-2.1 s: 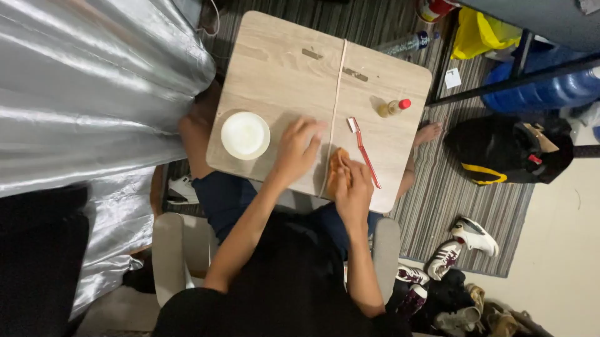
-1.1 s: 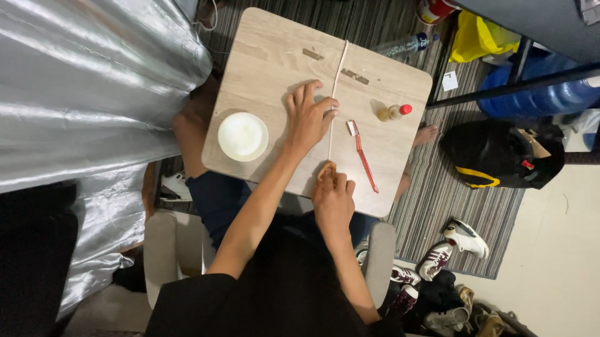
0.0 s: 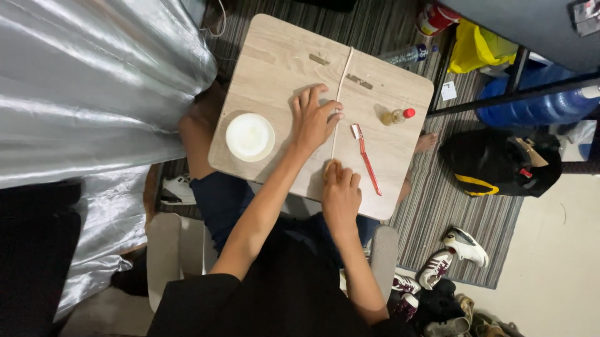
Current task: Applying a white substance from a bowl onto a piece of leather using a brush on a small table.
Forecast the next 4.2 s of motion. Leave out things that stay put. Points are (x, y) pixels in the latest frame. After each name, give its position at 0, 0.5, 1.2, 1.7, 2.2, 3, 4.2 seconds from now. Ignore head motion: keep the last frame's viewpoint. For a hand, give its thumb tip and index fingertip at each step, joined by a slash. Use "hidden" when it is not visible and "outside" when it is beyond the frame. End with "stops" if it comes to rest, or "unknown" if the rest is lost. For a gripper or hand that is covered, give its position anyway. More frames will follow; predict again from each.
orange cloth: (333, 169) (332, 193) (285, 96) stops
white bowl: (249, 137) (249, 137) (251, 136) (252, 138) (266, 155) (268, 158) (245, 140)
red toothbrush: (366, 158) (366, 158) (366, 158) (367, 153) (308, 169) (303, 160) (350, 174)
left hand: (340, 116)/(338, 111) (340, 117)/(339, 113) (267, 164)/(224, 126) (259, 164)/(227, 122) (269, 179)/(241, 137) (279, 181)/(261, 160) (261, 155)/(221, 132)
right hand: (331, 179)/(335, 166) (332, 204)/(334, 192) (295, 128)/(309, 100) (372, 178)/(380, 175) (327, 183)/(324, 178) (322, 180)/(323, 169) (358, 196)/(355, 195)

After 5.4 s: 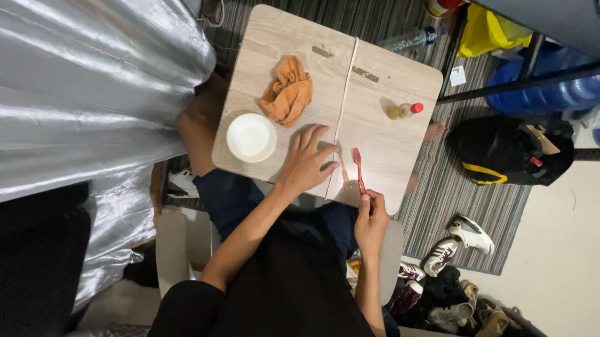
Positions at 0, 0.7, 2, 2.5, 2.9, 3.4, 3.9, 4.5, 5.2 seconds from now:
red toothbrush: (361, 180) (359, 182) (346, 177) (348, 168) (346, 184) (348, 176) (348, 162) (348, 163) (348, 183)
left hand: (337, 164)/(336, 151) (340, 176)/(334, 140) (341, 179)/(340, 132) (341, 180)/(343, 128) (341, 180)/(343, 126) (340, 180)/(342, 126) (340, 180)/(342, 119) stops
right hand: (367, 197)/(364, 194) (366, 198)/(363, 195) (351, 192)/(352, 182) (350, 181)/(349, 176) (350, 200)/(348, 197) (352, 191)/(351, 188) (352, 176)/(351, 173) (351, 177)/(349, 174) (351, 196)/(350, 192)

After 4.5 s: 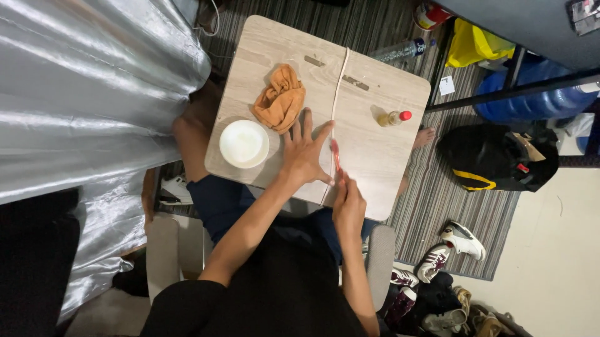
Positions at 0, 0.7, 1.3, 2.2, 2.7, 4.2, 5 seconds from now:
red toothbrush: (338, 168) (339, 188) (352, 189) (353, 185) stops
right hand: (341, 182)/(339, 180) (341, 201)/(341, 197) (359, 200)/(356, 199) (360, 197)/(357, 194) (359, 196)/(356, 192) (370, 191)/(366, 188) (366, 195)/(363, 191)

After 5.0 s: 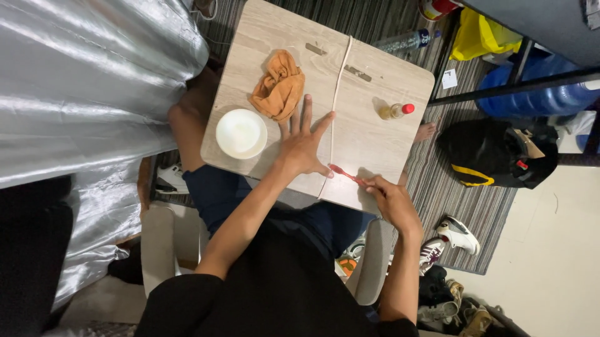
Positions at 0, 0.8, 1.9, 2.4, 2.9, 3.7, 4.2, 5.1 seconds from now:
red toothbrush: (355, 179) (352, 160) (349, 162) (343, 166) (343, 157) (336, 167) stops
right hand: (365, 189)/(362, 185) (360, 169)/(357, 169) (361, 175)/(356, 171) (349, 183)/(347, 176) (343, 171)/(344, 166) (338, 181)/(338, 172) (334, 176)/(335, 170) (333, 181)/(334, 174)

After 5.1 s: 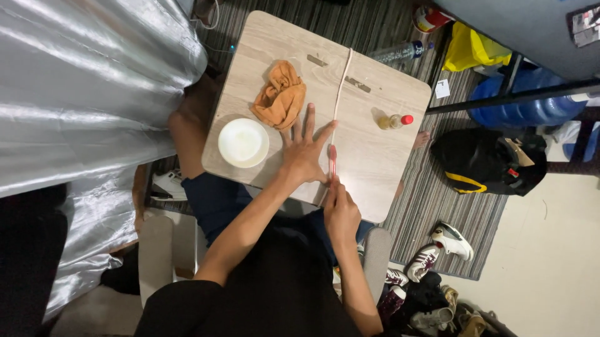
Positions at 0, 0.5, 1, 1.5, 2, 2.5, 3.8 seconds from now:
right hand: (332, 190)/(333, 183) (333, 185)/(335, 179) (334, 181)/(337, 174) (335, 179)/(337, 172) (334, 179)/(336, 170) (336, 175)/(338, 167) (335, 180)/(334, 175)

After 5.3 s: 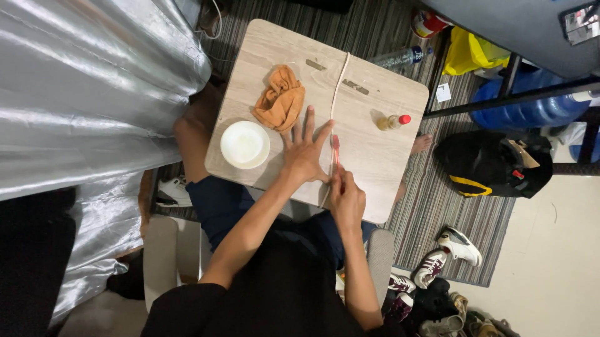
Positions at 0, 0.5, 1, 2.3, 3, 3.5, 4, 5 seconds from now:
right hand: (336, 177)/(337, 174) (336, 170)/(336, 168) (334, 170)/(336, 168) (341, 174)/(341, 169) (339, 182)/(338, 181) (335, 174)/(335, 172) (333, 172)/(334, 169) (354, 176)/(350, 169)

